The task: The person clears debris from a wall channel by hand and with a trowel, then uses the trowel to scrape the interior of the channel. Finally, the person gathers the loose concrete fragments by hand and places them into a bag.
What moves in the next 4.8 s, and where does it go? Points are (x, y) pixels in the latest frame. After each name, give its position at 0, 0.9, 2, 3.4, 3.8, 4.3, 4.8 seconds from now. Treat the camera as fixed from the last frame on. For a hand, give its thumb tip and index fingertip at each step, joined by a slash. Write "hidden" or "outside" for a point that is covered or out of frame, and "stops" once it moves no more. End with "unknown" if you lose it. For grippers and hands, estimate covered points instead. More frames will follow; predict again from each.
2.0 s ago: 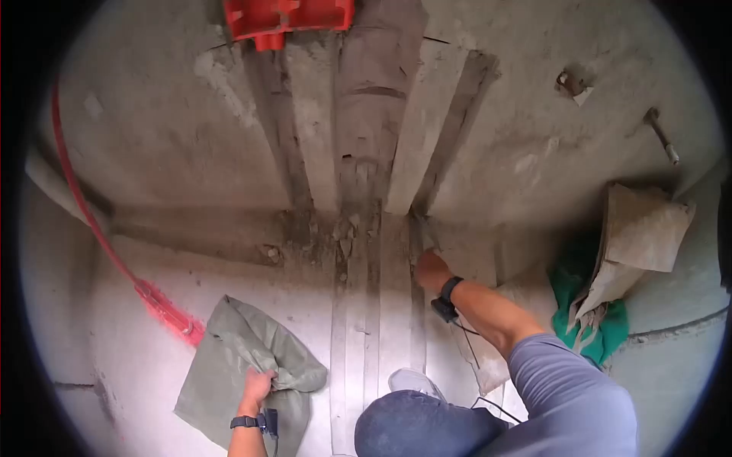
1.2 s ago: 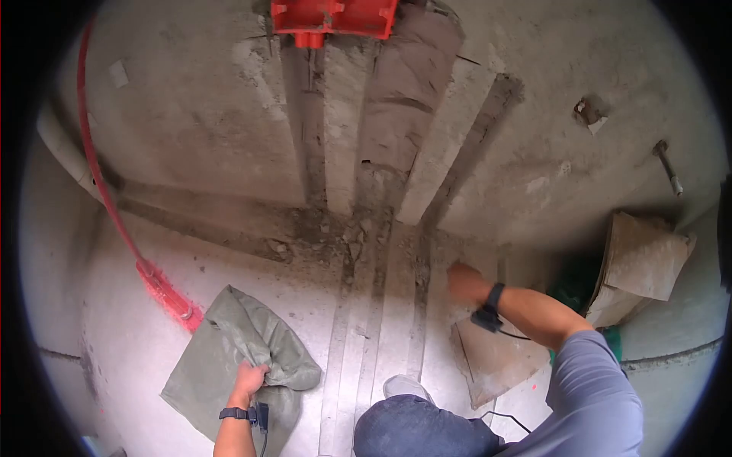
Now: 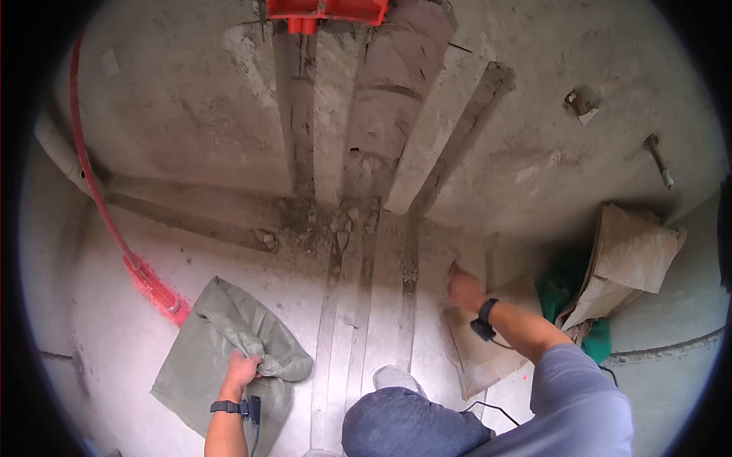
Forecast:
steel trowel with wooden handle: (454, 260) (430, 291) (401, 322) (414, 260) (442, 250) (445, 240) (437, 274)
left hand: (260, 359)/(258, 356) (256, 363)/(255, 360) (262, 366)/(262, 364) (264, 373)/(262, 372) stops
right hand: (448, 292)/(450, 286) (418, 314)/(425, 308) (393, 338)/(394, 338) (389, 282)/(395, 281) (430, 275)/(437, 264) (437, 266)/(440, 261) (437, 301)/(441, 293)

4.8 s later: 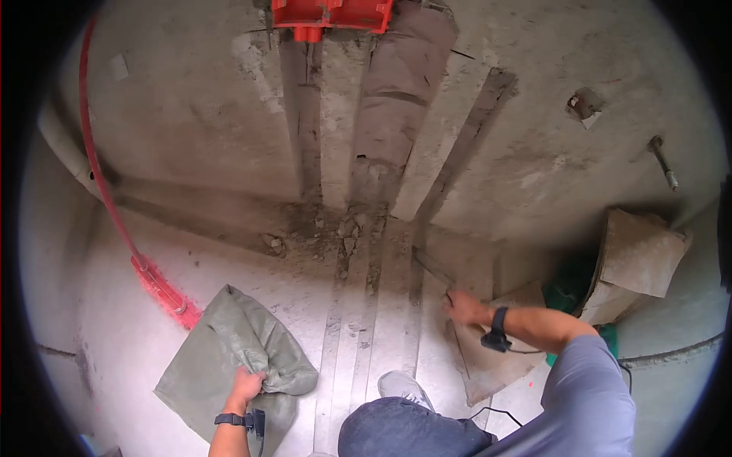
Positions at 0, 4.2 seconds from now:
steel trowel with wooden handle: (443, 280) (463, 293)

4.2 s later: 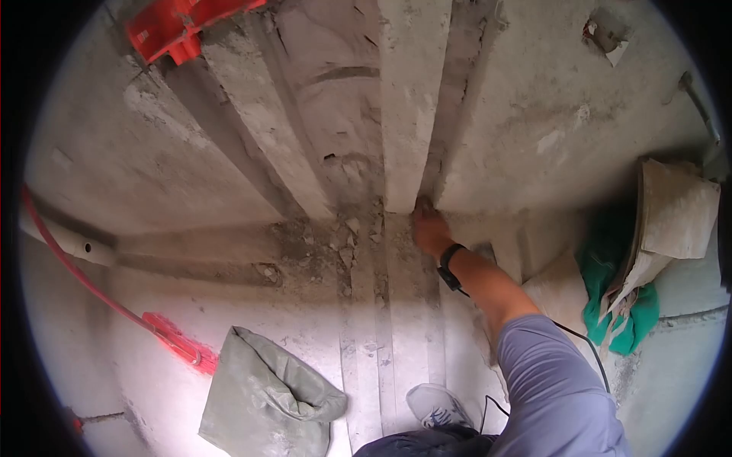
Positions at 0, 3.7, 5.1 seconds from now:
steel trowel with wooden handle: (487, 260) (487, 260) (493, 285)
grey-green woven bag: (268, 396) (268, 396) (250, 419)

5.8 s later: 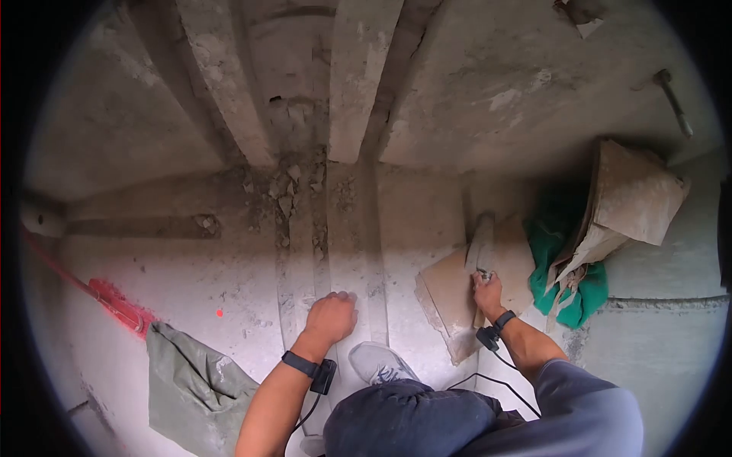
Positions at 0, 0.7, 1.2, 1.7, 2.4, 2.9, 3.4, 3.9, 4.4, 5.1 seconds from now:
steel trowel with wooden handle: (480, 258) (482, 257) (482, 256) (477, 261) (374, 270) (375, 254) (353, 256) (366, 220) (360, 219) (386, 200)
left hand: (353, 313)/(349, 306) (384, 292)/(379, 271) (381, 314)/(381, 305) (228, 351)/(225, 346) (220, 386)/(208, 376) unknown
right hand: (475, 273)/(480, 276) (478, 270)/(485, 275) (479, 270)/(485, 274) (468, 274)/(471, 276) (361, 283)/(370, 283) (358, 271)/(369, 269) (352, 275)/(364, 269) (350, 239)/(361, 235) (343, 229)/(354, 228) (394, 226)/(395, 217)

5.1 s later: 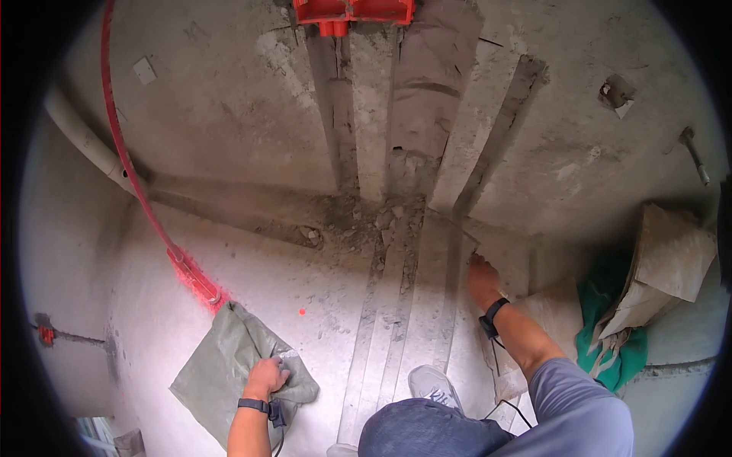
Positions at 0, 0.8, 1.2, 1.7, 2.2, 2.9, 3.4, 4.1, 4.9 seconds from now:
steel trowel with wooden handle: (471, 244) (457, 253) (439, 259) (427, 258) (411, 250) (432, 261) (426, 315) (415, 218) (396, 274)
loose concrete fragments: (389, 224) (389, 224) (389, 224) (389, 224) (387, 228) (387, 235) (378, 276) (381, 261) (374, 271)
left hand: (287, 373)/(279, 363) (290, 372)/(282, 361) (290, 373)/(282, 364) (289, 369)/(281, 359) (292, 370)/(285, 361) (289, 368)/(283, 359) (295, 374)/(286, 363) (304, 384)/(289, 367) (305, 387)/(285, 360)
right hand: (473, 270)/(474, 262) (458, 273)/(459, 265) (437, 277)/(440, 268) (423, 282)/(426, 280) (409, 277)/(412, 274) (449, 283)/(451, 276) (432, 346)/(439, 335) (420, 251)/(423, 247) (403, 306)/(406, 298)

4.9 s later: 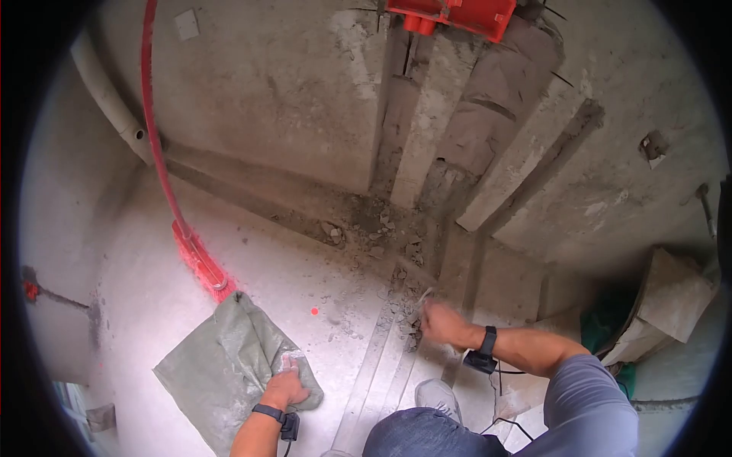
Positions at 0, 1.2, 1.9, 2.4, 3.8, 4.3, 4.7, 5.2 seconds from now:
steel trowel with wooden handle: (423, 286) (435, 244) (413, 262) (430, 301) (455, 222) (448, 250) (463, 244) (465, 260)
loose concrete fragments: (406, 280) (400, 300) (400, 300) (409, 312) (404, 309) stops
right hand: (427, 319)/(430, 310) (436, 277)/(443, 271) (404, 289)/(408, 285) (428, 333)/(433, 323) (467, 257)/(467, 247) (456, 278)/(454, 268) (460, 275)/(461, 267) (464, 286)/(468, 281)

